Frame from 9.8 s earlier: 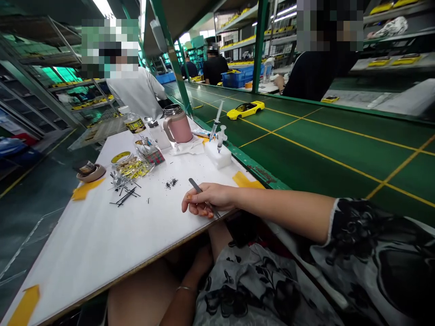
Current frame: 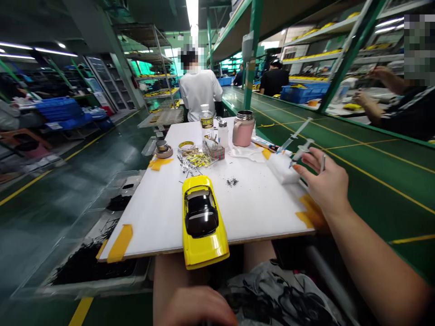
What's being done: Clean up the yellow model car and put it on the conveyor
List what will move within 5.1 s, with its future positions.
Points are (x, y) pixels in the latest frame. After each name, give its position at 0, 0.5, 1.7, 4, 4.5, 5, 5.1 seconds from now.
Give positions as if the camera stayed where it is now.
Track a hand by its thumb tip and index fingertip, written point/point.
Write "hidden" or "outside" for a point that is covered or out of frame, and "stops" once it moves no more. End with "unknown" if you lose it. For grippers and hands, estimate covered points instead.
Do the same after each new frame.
metal tweezers: (323, 165) hidden hidden hidden hidden (238, 223) (234, 219)
syringe with purple needle tip: (301, 151) (305, 152) (308, 153) hidden hidden (202, 227) (195, 227)
left hand: outside/(236, 318) outside/(283, 308) (281, 244)/(273, 237) (195, 227)/(215, 205) (197, 225)/(216, 213) (161, 171)/(166, 173) (162, 173)/(166, 175)
right hand: (294, 166)/(307, 148) (292, 161)/(289, 159) (294, 161)/(289, 161) unknown

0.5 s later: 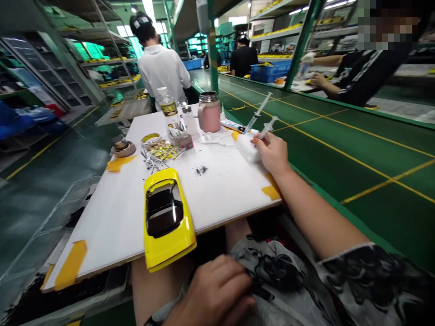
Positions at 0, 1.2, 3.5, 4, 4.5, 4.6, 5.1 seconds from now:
metal tweezers: hidden hidden hidden hidden (183, 216) (176, 214) (164, 213)
syringe with purple needle tip: (266, 129) (269, 129) hidden hidden (146, 229) (136, 232) (144, 228)
left hand: (253, 301)/(251, 284) (255, 221)/(249, 216) (152, 228)/(172, 200) (150, 226)/(170, 208) (105, 172)/(114, 173) (106, 175)/(115, 176) (118, 177)/(126, 178)

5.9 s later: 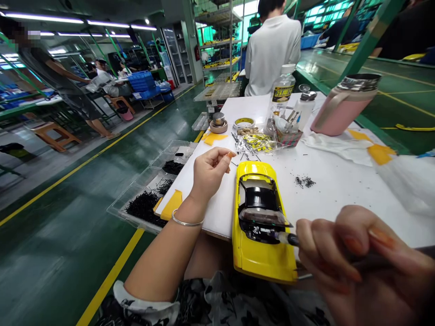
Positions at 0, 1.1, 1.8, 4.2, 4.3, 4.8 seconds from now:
metal tweezers: (381, 259) (419, 260) (405, 221) outside outside hidden
syringe with purple needle tip: (292, 239) (329, 240) (383, 206) outside stops
left hand: (233, 154)/(235, 157) (231, 155)/(234, 156) (230, 156)/(232, 157) (231, 164)/(234, 166) (230, 164)/(233, 165) (255, 257)/(281, 263)
right hand: (370, 227)/(358, 258) (378, 234)/(352, 281) (404, 195)/(400, 218) (402, 157)/(389, 159) (394, 159)/(383, 162) (335, 276)/(327, 257)

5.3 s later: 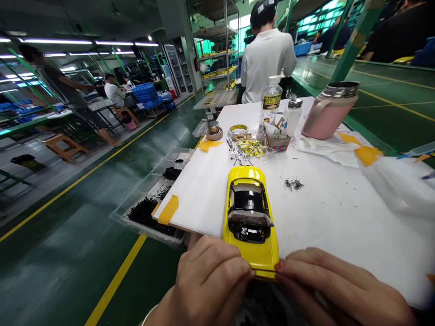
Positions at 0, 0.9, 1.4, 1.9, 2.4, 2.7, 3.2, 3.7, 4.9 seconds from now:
metal tweezers: hidden (292, 264) (307, 258) (295, 275) (377, 235) outside (353, 182) (357, 179) (326, 187)
thin black plastic strip: (264, 270) (258, 230) hidden hidden hidden hidden hidden hidden hidden
left hand: (238, 268)/(249, 270) (225, 220)/(219, 201) (236, 227)/(233, 186) (237, 228)/(232, 188) (232, 211)/(222, 183) (240, 222)/(227, 188) (226, 218)/(219, 199) (226, 220)/(221, 206) (224, 224)/(220, 209)

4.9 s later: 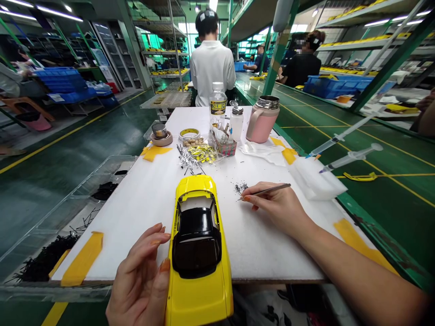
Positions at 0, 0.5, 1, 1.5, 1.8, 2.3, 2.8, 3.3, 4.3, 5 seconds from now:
metal tweezers: (265, 191) (264, 192) (263, 193) (265, 193) (268, 201) (253, 215) (259, 216) (261, 220) (262, 221) (264, 220)
right hand: (244, 195)/(241, 196) (243, 197)/(240, 197) (242, 199)/(239, 198) (243, 198)/(240, 198) (239, 210)/(236, 212) (228, 228)/(223, 232) (233, 225)/(228, 230) stops

